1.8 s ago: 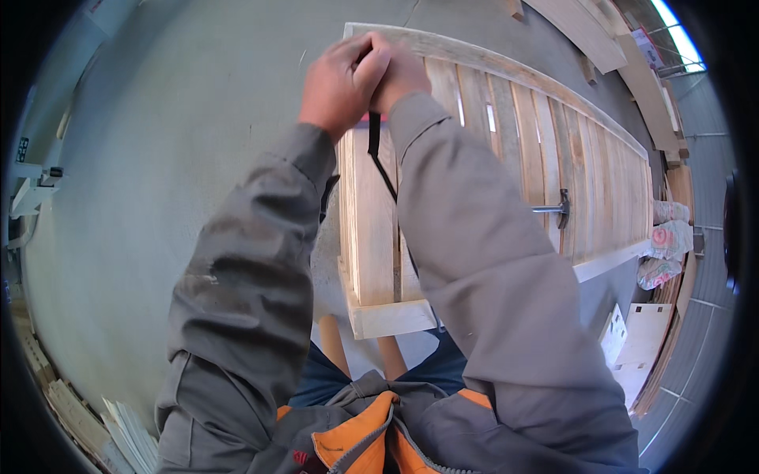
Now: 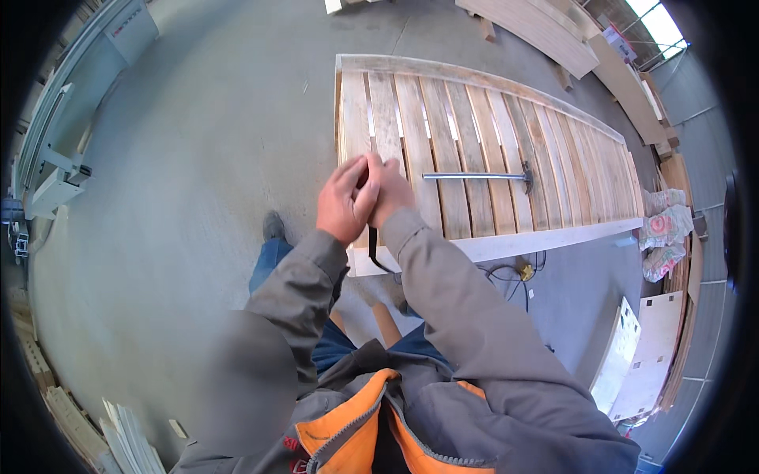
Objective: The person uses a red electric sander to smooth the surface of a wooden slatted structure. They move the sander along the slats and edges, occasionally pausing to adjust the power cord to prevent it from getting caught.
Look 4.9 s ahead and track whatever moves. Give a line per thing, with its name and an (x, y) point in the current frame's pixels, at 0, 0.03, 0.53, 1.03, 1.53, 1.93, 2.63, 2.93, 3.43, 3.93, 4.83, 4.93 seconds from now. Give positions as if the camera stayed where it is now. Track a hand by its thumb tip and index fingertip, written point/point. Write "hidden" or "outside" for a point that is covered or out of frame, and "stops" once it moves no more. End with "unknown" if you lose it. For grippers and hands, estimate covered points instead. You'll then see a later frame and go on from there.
red electric sander: (364, 192) (361, 195) (365, 207) (356, 128) (350, 100) (346, 88) (361, 125) (361, 172) (367, 214) (357, 151) (354, 89) (353, 87)
left hand: (372, 185)/(362, 163) (373, 190)/(362, 167) (377, 210)/(366, 182) (363, 117)/(358, 103) (355, 59)/(355, 56) (349, 43)/(350, 45) (370, 109)/(364, 96) (374, 164)/(366, 143) (379, 217)/(369, 188) (363, 143)/(357, 123) (356, 45)/(355, 48) (355, 42)/(356, 47)
right hand: (350, 189)/(364, 166) (349, 193)/(365, 168) (351, 210)/(368, 180) (351, 130)/(360, 113) (346, 78)/(353, 64) (342, 66)/(350, 51) (352, 125)/(365, 106) (352, 170)/(365, 145) (357, 214)/(370, 183) (351, 151)/(360, 133) (349, 69)/(358, 55) (349, 64)/(359, 52)

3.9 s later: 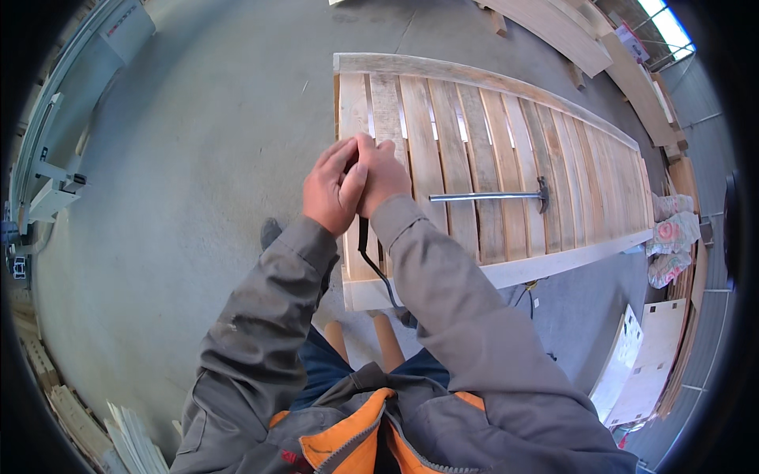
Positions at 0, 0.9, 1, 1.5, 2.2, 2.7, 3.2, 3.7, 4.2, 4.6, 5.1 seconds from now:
red electric sander: (356, 172) (353, 93) (352, 91) (353, 118) (357, 234) (358, 228) (385, 241) (347, 223) (329, 142) (316, 107) (309, 105)
left hand: (362, 166)/(355, 140) (354, 44)/(355, 46) (354, 40)/(355, 44) (353, 73)/(352, 65) (371, 236)/(360, 202) (361, 238)/(348, 210) (384, 235)/(361, 202) (341, 220)/(328, 185) (321, 132)/(304, 112) (310, 93)/(297, 81) (306, 92)/(295, 80)
right hand: (349, 171)/(359, 149) (348, 70)/(359, 54) (348, 65)/(359, 49) (347, 89)/(354, 73) (349, 231)/(364, 198) (351, 241)/(369, 201) (386, 265)/(396, 221) (459, 297)/(468, 276) (481, 316)/(490, 303) (476, 315)/(483, 309) (475, 312)/(483, 301)

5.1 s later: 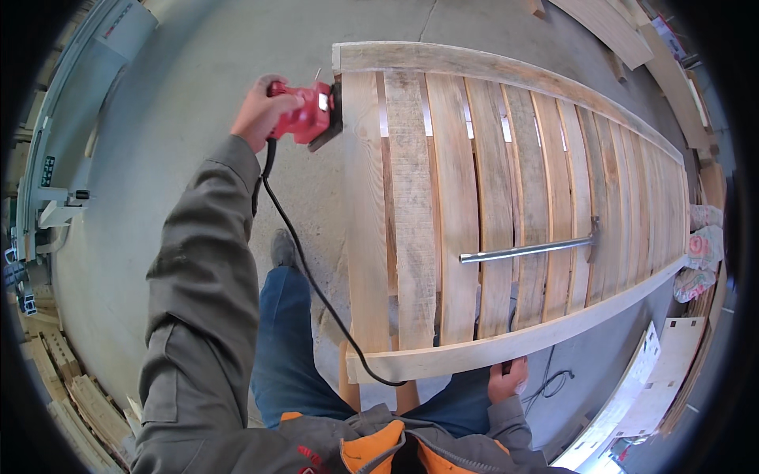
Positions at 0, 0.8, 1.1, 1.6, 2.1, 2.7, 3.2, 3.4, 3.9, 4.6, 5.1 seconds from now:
red electric sander: (306, 113) (307, 108) (308, 98) (314, 99) (317, 174) (322, 281) (326, 313) (321, 289) (317, 192) (325, 263) (330, 306)
left hand: (300, 97)/(287, 81) (294, 92)/(285, 76) (295, 80)/(288, 65) (299, 81)/(291, 66) (301, 167)/(290, 139) (307, 282)/(292, 250) (316, 317)/(296, 282) (309, 291)/(292, 258) (298, 186)/(291, 162) (310, 263)/(300, 237) (315, 312)/(305, 282)

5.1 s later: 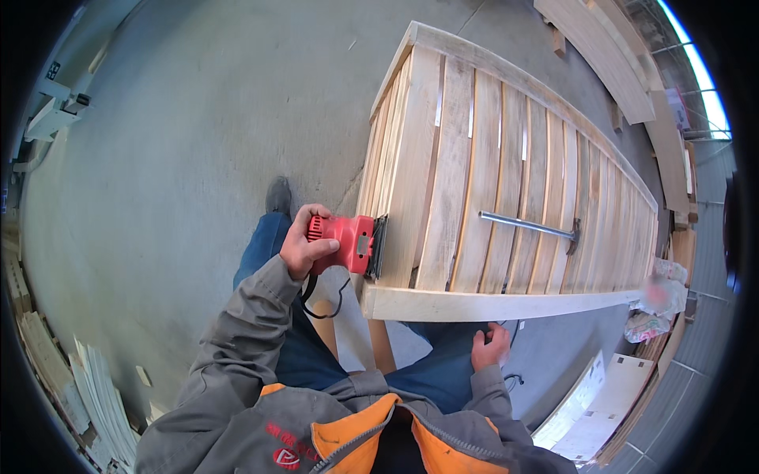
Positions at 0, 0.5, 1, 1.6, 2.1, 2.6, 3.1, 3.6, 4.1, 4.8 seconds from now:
red electric sander: (349, 243) (364, 146) (374, 73) (365, 121) (343, 225) (336, 213) (403, 232) (447, 238) (443, 241) (461, 238)
left hand: (334, 245)/(326, 216) (350, 142)/(342, 120) (364, 62)/(359, 48) (354, 108)/(348, 92) (331, 223)/(323, 195) (322, 212)/(314, 181) (398, 232)/(405, 197) (468, 227)/(456, 198) (464, 227)/(455, 198) (471, 223)/(469, 198)
right hand: (479, 334)/(490, 327) (477, 335)/(488, 328) (474, 334)/(490, 322) (479, 330)/(492, 320) (476, 334)/(487, 326) (480, 333)/(490, 328) (481, 336)/(489, 332) (486, 337)/(495, 331) (507, 279)/(529, 258) (518, 205)/(520, 212)

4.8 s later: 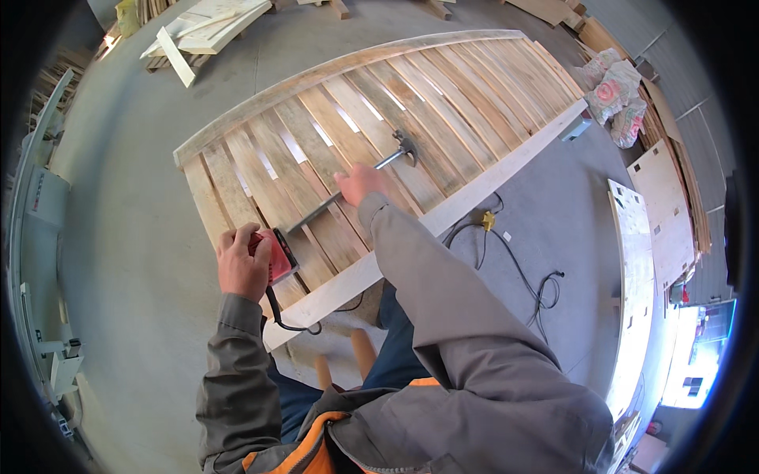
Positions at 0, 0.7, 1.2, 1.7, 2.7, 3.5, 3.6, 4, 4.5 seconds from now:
red electric sander: (273, 255) (280, 240) (307, 230) (277, 236) (265, 223) (228, 150) (228, 145) (235, 162) (269, 225)
claw hammer with metal handle: (361, 181) (462, 149) (457, 144) stops
left hand: (264, 241)/(254, 228) (275, 227)/(267, 212) (306, 210)/(295, 198) (242, 247)/(240, 227) (237, 357)/(231, 350) (237, 355)/(230, 348) (236, 355)/(230, 348) stops
right hand: (337, 178)/(353, 177) (457, 150)/(458, 141) (375, 180)/(389, 150) (279, 243)/(286, 194) (263, 218)/(264, 183) (212, 140)/(224, 118) (209, 136)/(223, 115) (224, 153)/(233, 133) (268, 217)/(268, 186)

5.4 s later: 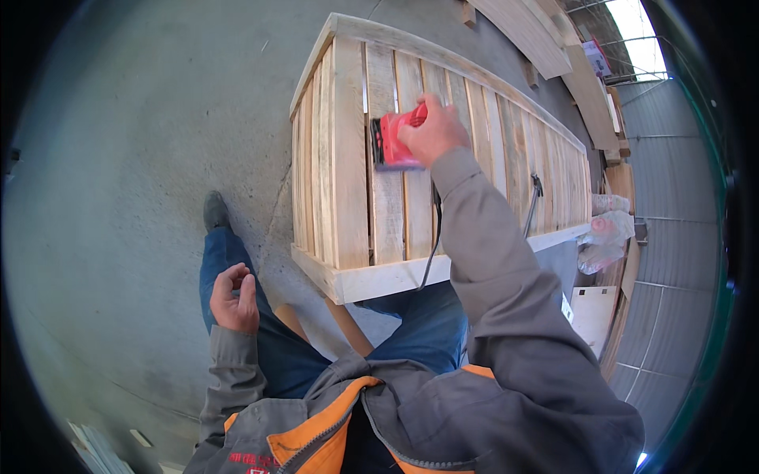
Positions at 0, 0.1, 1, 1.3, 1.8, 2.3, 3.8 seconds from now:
red electric sander: (397, 139) (398, 122) (392, 60) (395, 73) (400, 61) (407, 62) (407, 63)
right hand: (404, 126)/(422, 102) (403, 109)/(422, 86) (393, 39)/(413, 27) (397, 55)/(417, 46) (394, 41)/(426, 33) stops

